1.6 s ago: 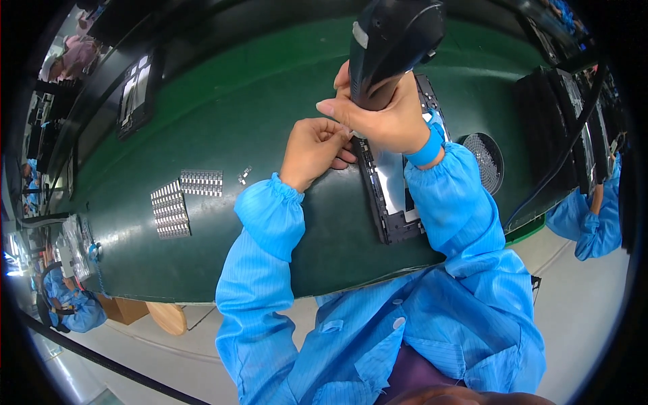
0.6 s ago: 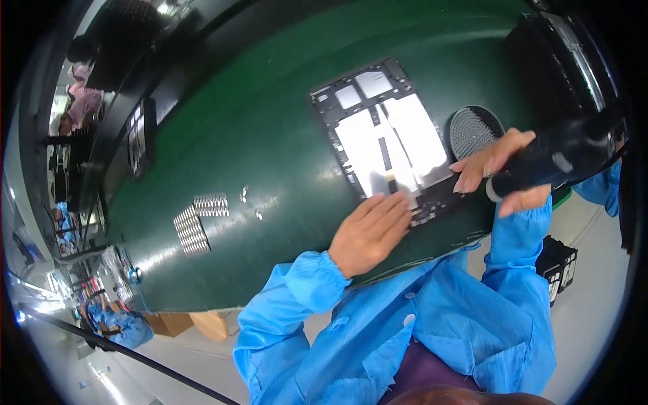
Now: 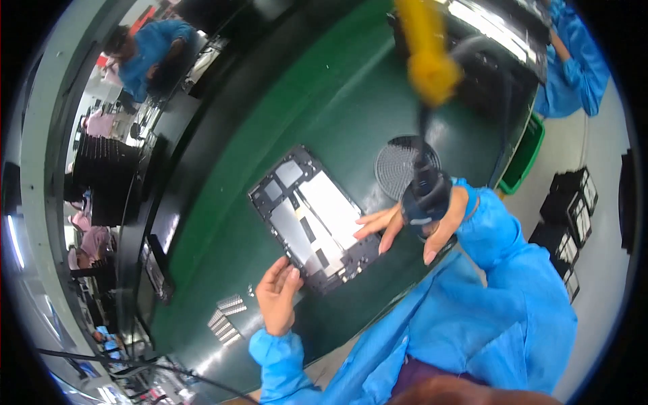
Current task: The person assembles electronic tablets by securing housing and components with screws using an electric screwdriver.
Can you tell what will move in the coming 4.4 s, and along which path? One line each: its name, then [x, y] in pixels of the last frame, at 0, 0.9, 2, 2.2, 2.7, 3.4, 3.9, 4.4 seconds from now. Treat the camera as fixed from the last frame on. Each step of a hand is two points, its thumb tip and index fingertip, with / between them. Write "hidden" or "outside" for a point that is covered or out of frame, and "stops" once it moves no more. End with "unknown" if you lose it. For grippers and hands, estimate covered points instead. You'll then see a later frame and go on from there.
black electric screwdriver: [427, 197] [332, 161] [282, 158] stops
open black tablet assembly: [314, 221] [278, 250] [453, 48] [415, 37] [437, 28] [489, 35] [489, 35] [474, 26]
open black tablet assembly: [486, 25] [486, 25] [494, 21] [497, 20] [569, 32] [542, 48] [324, 298] [313, 246]
left hand: [294, 272]/[282, 259] [260, 285]/[256, 264] [425, 59]/[423, 54] [386, 52]/[386, 49] [420, 35]/[417, 36] [545, 170]/[506, 79] [250, 365]/[245, 313] [269, 252]/[264, 240]
right hand: [425, 262]/[382, 247] [349, 222]/[329, 155] [523, 51]/[517, 55] [524, 41]/[514, 42] unknown

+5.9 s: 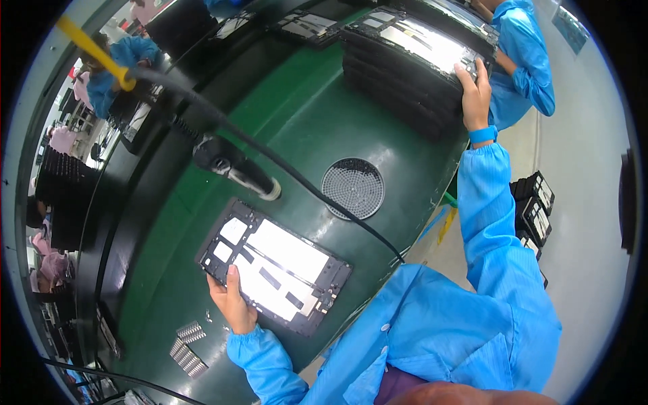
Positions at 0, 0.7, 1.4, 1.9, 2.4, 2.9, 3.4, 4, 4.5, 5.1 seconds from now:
black electric screwdriver: [235, 167] [235, 167] [267, 135] [352, 121] [304, 139] [298, 146] [283, 183] [184, 329] [179, 296] [175, 289]
open black tablet assembly: [420, 46] [413, 57] [395, 87] stops
open black tablet assembly: [273, 267] [280, 264] [280, 264] [280, 264] [280, 264] [280, 264] [280, 264] [280, 264] [300, 274] [303, 267]
small metal bracket: hidden hidden [226, 326] [210, 262] [218, 240] [201, 271] [262, 279] [261, 261] [262, 267] [259, 266]
left hand: [232, 269]/[216, 256] [221, 284]/[201, 278] [231, 331]/[223, 328] [214, 265]/[210, 265] [220, 245]/[219, 244] [204, 274]/[197, 270] [256, 281]/[255, 278] [259, 264]/[256, 261] [276, 281]/[264, 271] [276, 279]/[265, 271]
right hand: [459, 61]/[472, 56] [257, 172]/[288, 109] [262, 146]/[265, 129] [332, 137]/[331, 103] [290, 150]/[294, 126] [280, 160]/[287, 134] [302, 153]/[292, 120] [223, 277]/[199, 234] [194, 280]/[180, 253] [203, 284]/[186, 266]

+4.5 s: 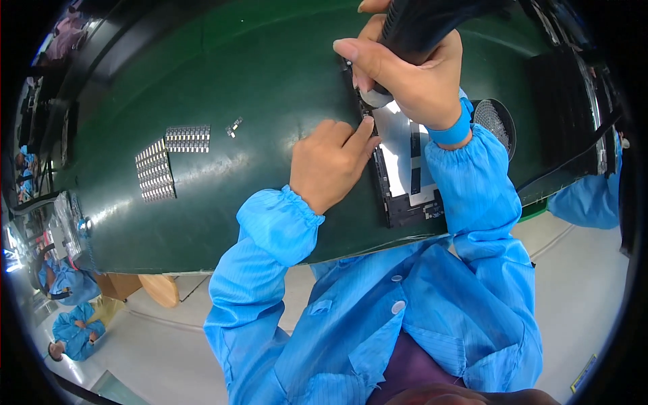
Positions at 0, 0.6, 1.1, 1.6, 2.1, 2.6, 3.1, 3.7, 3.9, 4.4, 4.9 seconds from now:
black electric screwdriver: [420, 30] [413, 22] [542, 44] [555, 91] [539, 86] [545, 88] [471, 48] [410, 46] [407, 61] [465, 96] [557, 199]
open black tablet assembly: [403, 157] [405, 152] [399, 133] stops
left hand: [369, 142]/[369, 122] [373, 141]/[370, 122] [405, 212]/[412, 195] [500, 375]/[518, 353] [498, 376]/[512, 352] [497, 382]/[520, 352] [403, 404]/[436, 403] outside outside [464, 354]/[469, 348] [365, 191]/[339, 156]
right hand: [354, 48]/[372, 5] [339, 67]/[353, 24] [441, 44]/[454, 2] [525, 70]/[537, 66] [517, 65]/[527, 62] [523, 66]/[535, 61] [401, 65]/[410, 15] [350, 67]/[360, 30] [339, 97]/[345, 69] [450, 104]/[462, 45] [523, 252]/[511, 220]

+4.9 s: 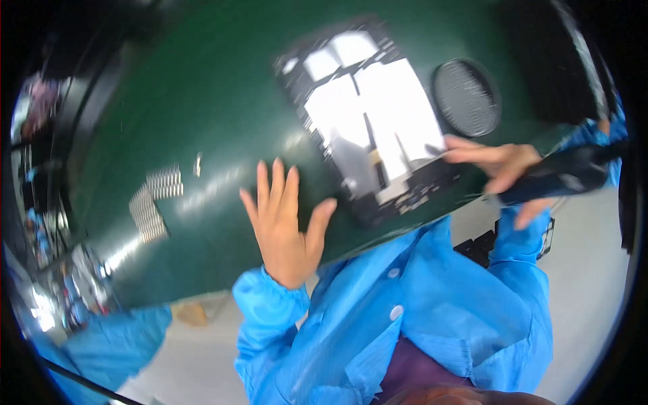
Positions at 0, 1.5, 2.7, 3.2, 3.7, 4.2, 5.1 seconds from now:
black electric screwdriver: [557, 174] [510, 263] [392, 76] [522, 30] [495, 40] [537, 41] [512, 29]
open black tablet assembly: hidden hidden outside [306, 81] [360, 123] stops
small metal bracket: hidden hidden hidden [189, 177] [193, 166] [196, 156] [262, 31]
right hand: [523, 239]/[501, 209] [497, 324]/[499, 287] [382, 115]/[378, 69] [454, 47]/[454, 9] [460, 45]/outside [485, 51]/[489, 7] [477, 14]/[486, 9]

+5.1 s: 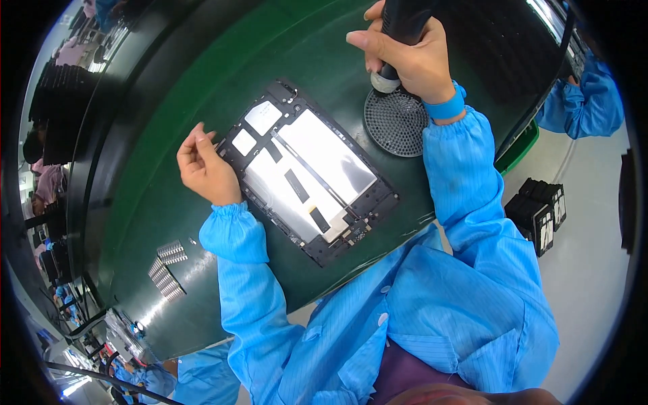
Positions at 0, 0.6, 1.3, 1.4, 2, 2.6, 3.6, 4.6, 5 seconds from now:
black electric screwdriver: [405, 25] [421, 27] [189, 157] [182, 161] [170, 151] [170, 152] [363, 29] [407, 35] [406, 38]
open black tablet assembly: [304, 174] [304, 174] [304, 174] [304, 174] [309, 193] [308, 194] [302, 178] stops
small metal bracket: [200, 128] [258, 216] [248, 188] [248, 188] [245, 195] [243, 196] hidden hidden hidden
left hand: [199, 133]/[198, 131] [261, 212]/[259, 208] [257, 180]/[253, 175] [257, 181]/[252, 176] [277, 200]/[263, 188] [276, 201]/[263, 189] [198, 245]/[190, 244] outside outside
right hand: [357, 35]/[373, 18] [384, 36]/[372, 2] [198, 199]/[162, 145] [187, 203]/[156, 153] [170, 201]/[163, 166] [172, 202]/[165, 169] [320, 106]/[308, 14] [361, 31]/[376, 14] [364, 31]/[378, 13]

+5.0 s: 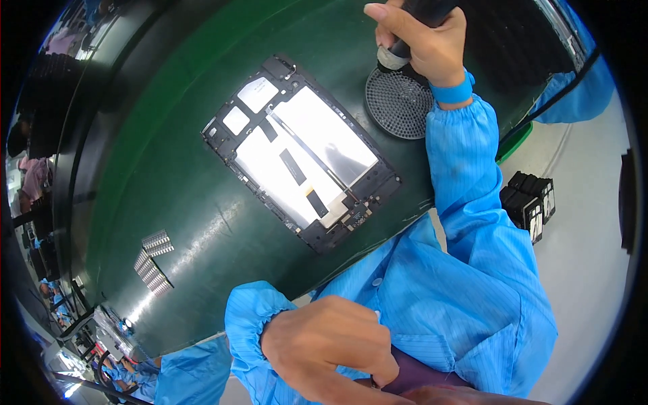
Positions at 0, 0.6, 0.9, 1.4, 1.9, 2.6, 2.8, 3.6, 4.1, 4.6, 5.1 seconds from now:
black electric screwdriver: [420, 18] [158, 130] [143, 148] [156, 104] [147, 122] [138, 137] [140, 132] [156, 109] [152, 117] [173, 119] [216, 24]
open black tablet assembly: [302, 154] [302, 154] [302, 154] [302, 154] [302, 154] [302, 154] [302, 154] [302, 154] [302, 154] [302, 154] [306, 138]
small metal bracket: hidden hidden hidden hidden hidden [230, 202] [228, 203] [198, 223] [204, 229] hidden hidden
left hand: outside outside [319, 321]/[326, 322] [308, 266]/[313, 259] [275, 234]/[268, 222] [258, 190]/[253, 184] [256, 190]/[251, 186] [221, 204]/[219, 188] [217, 208]/[215, 200] [231, 225]/[227, 210] [367, 219]/[358, 196]
right hand: [377, 7]/outside [157, 182]/[128, 131] [173, 210]/[147, 190] [172, 176]/[152, 141] [164, 173]/[138, 137] [160, 187]/[133, 148] [162, 187]/[134, 146] [171, 174]/[150, 143] [172, 186]/[151, 152] [178, 197]/[155, 171] [195, 117]/[174, 47]

